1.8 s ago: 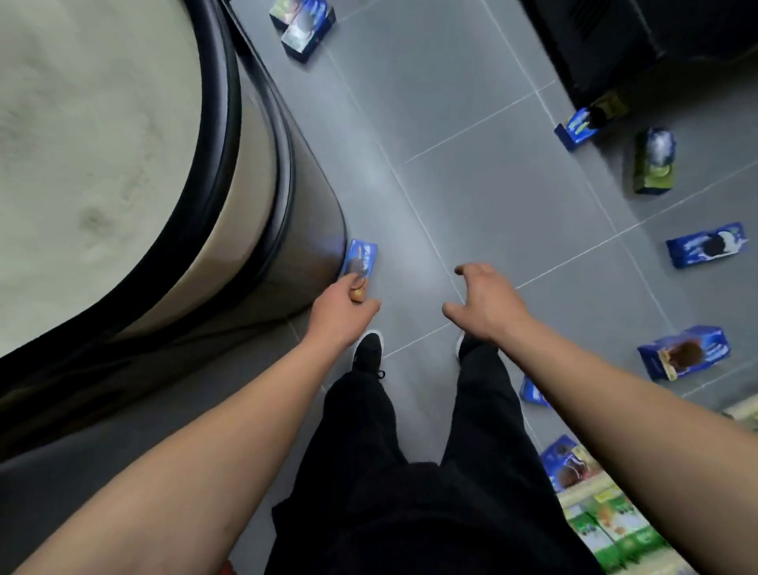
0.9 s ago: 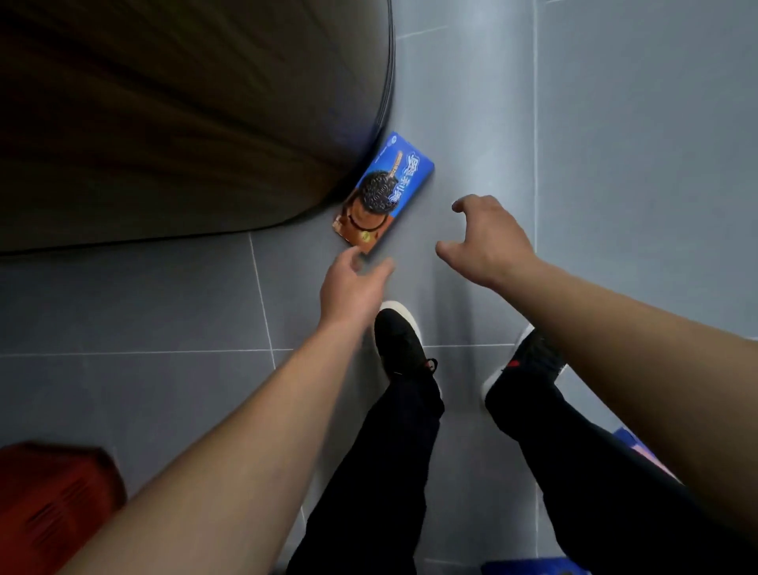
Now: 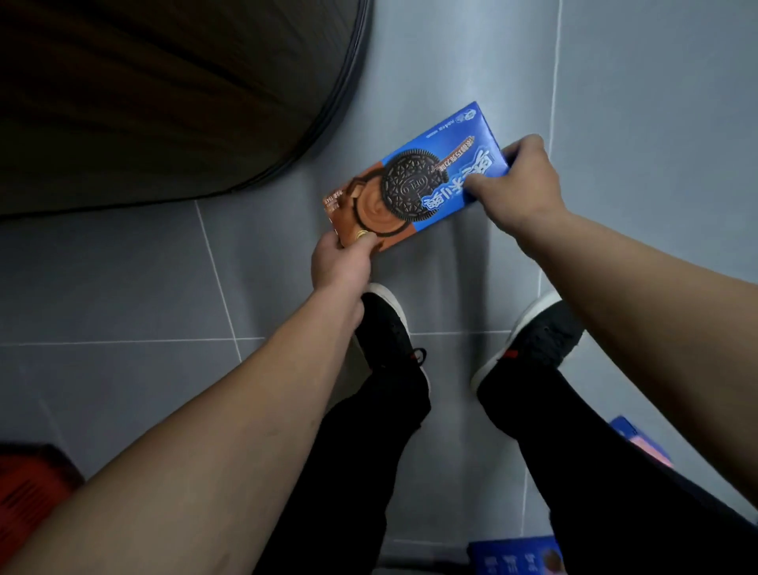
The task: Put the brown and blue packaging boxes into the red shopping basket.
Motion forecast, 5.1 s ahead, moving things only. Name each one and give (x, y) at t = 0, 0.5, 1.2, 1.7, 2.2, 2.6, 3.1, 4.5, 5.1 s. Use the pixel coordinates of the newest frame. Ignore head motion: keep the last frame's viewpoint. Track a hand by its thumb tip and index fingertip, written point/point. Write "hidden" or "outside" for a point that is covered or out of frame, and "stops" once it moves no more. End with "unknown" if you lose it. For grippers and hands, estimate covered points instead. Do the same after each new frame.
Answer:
brown and blue Oreo box: (415, 180) hidden hidden hidden hidden outside outside outside outside

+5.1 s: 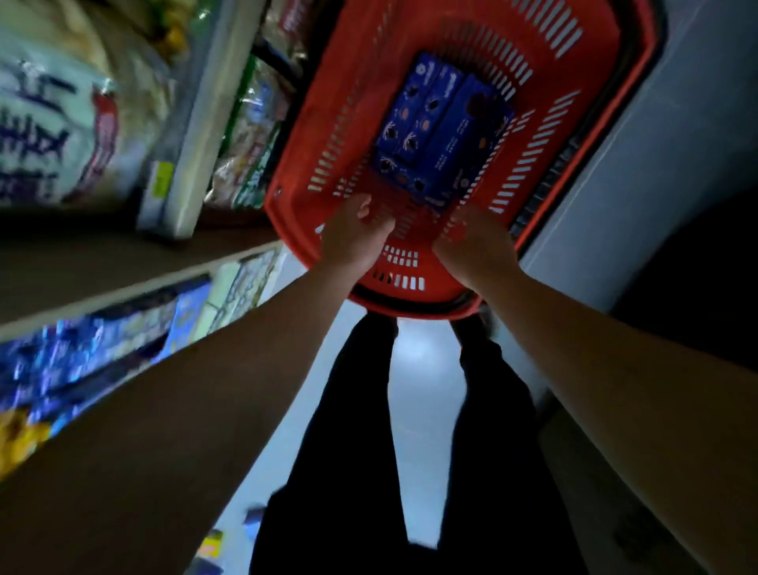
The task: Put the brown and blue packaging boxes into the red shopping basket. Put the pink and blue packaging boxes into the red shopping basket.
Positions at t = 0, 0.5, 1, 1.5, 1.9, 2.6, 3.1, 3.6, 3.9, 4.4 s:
pink and blue Oreo box: (253, 520) (253, 520) (253, 520) (253, 520) (253, 520) (253, 520) (253, 520) (277, 525) (283, 512) (267, 542)
left hand: (398, 219)/(375, 203) (400, 479)/(345, 428) outside outside outside outside outside outside (270, 565)/(278, 558) outside
right hand: (440, 239)/(448, 221) (472, 444)/(453, 373) outside outside outside outside outside (260, 552)/(257, 541) (263, 537)/(263, 524) outside/(240, 562)

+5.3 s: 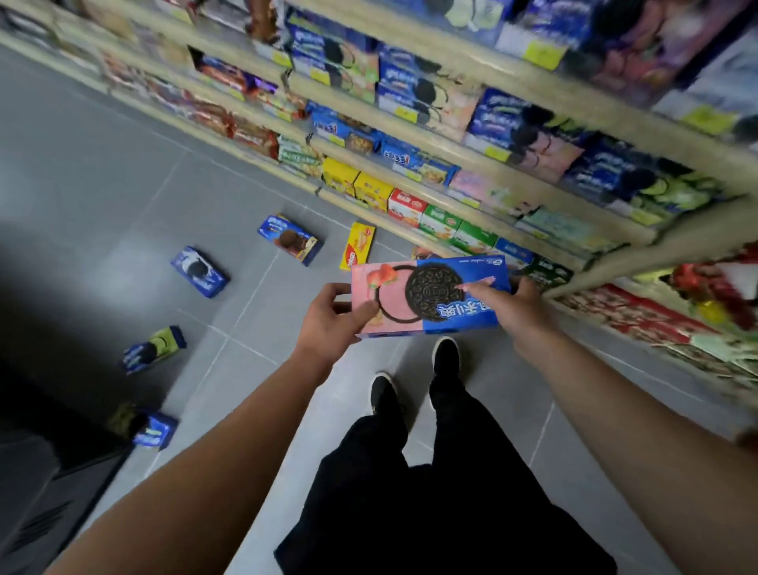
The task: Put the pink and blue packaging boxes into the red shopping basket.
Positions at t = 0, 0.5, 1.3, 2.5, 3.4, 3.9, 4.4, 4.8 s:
pink and blue Oreo box: (430, 295) (583, 359) outside outside outside outside outside outside
left hand: (374, 304)/(360, 296) (555, 348)/(542, 324) outside outside outside unknown
right hand: (460, 283)/(481, 285) (676, 407)/(665, 410) outside outside outside unknown

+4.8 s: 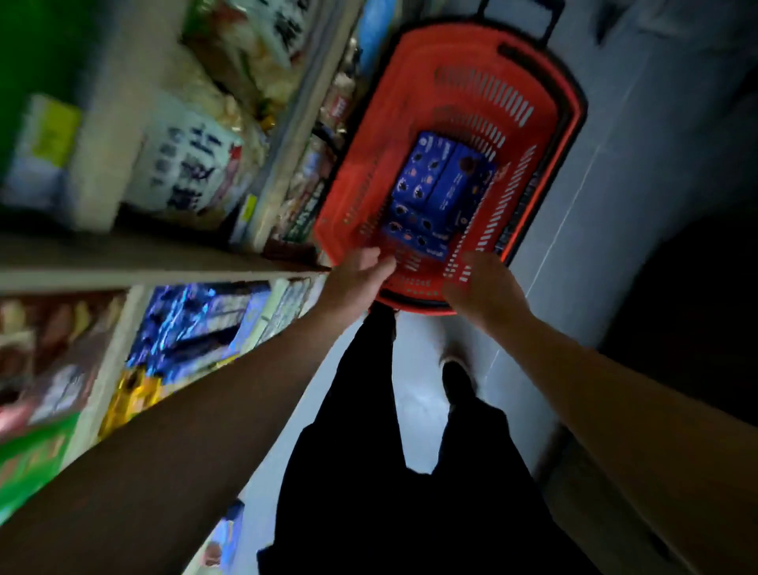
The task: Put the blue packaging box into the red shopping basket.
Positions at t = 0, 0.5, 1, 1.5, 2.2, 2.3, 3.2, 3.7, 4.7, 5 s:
blue Oreo cake box: (223, 539) (223, 539) (223, 539) (223, 539) (223, 539) (223, 539) (229, 545) (271, 559) outside outside
left hand: (396, 259)/(392, 276) (332, 555)/(288, 516) outside outside outside outside outside outside outside outside
right hand: (443, 276)/(449, 277) (395, 506)/(372, 444) outside outside outside outside (249, 546)/(247, 528) (281, 569)/(259, 548) outside outside

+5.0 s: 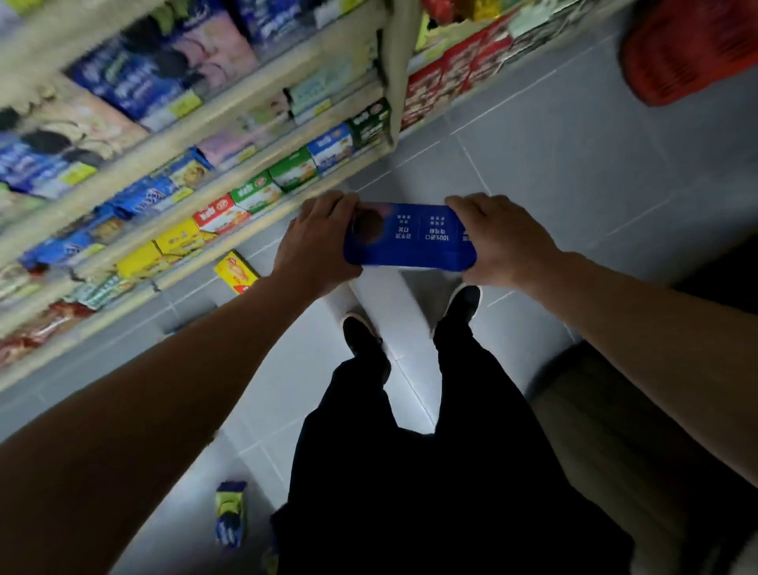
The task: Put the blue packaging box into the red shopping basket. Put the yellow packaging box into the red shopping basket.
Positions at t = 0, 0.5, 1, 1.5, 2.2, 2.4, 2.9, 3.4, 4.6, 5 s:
blue Oreo cake box: (410, 236) (658, 241) outside outside outside outside (746, 9) (757, 4) outside hidden
left hand: (358, 269)/(352, 200) (605, 255)/(645, 179) outside outside outside outside outside (717, 9)/outside outside outside
right hand: (458, 280)/(449, 204) (719, 307)/(741, 217) outside outside outside outside (730, 45)/(745, 30) (743, 34)/(757, 23) outside outside

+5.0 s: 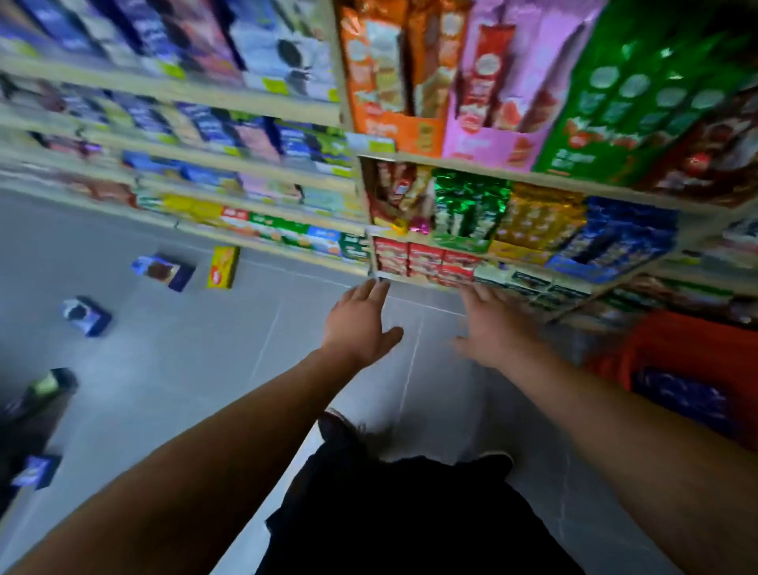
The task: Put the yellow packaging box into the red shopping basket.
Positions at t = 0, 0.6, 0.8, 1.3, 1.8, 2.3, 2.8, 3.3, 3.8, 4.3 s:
yellow Nabati wafer box: (223, 267) (223, 267) (223, 267) (223, 267) (223, 267) (223, 267) (221, 269) (204, 279) (143, 274) (60, 266)
left hand: (400, 327)/(382, 277) (166, 301)/(141, 276) (138, 282)/(114, 261) (77, 239)/(64, 225) (63, 234)/(66, 225) (137, 270)/(138, 265) (203, 279)/(205, 277) (185, 291)/(187, 288) (113, 272)/(130, 248) (11, 250)/(36, 234)
right hand: (447, 342)/(459, 284) (217, 293)/(223, 254) (188, 271)/(194, 237) (134, 234)/(150, 210) (94, 245)/(129, 236) (155, 279)/(180, 273) (211, 285)/(223, 283) (196, 287)/(210, 290) (146, 274)/(153, 258) (30, 279)/(54, 259)

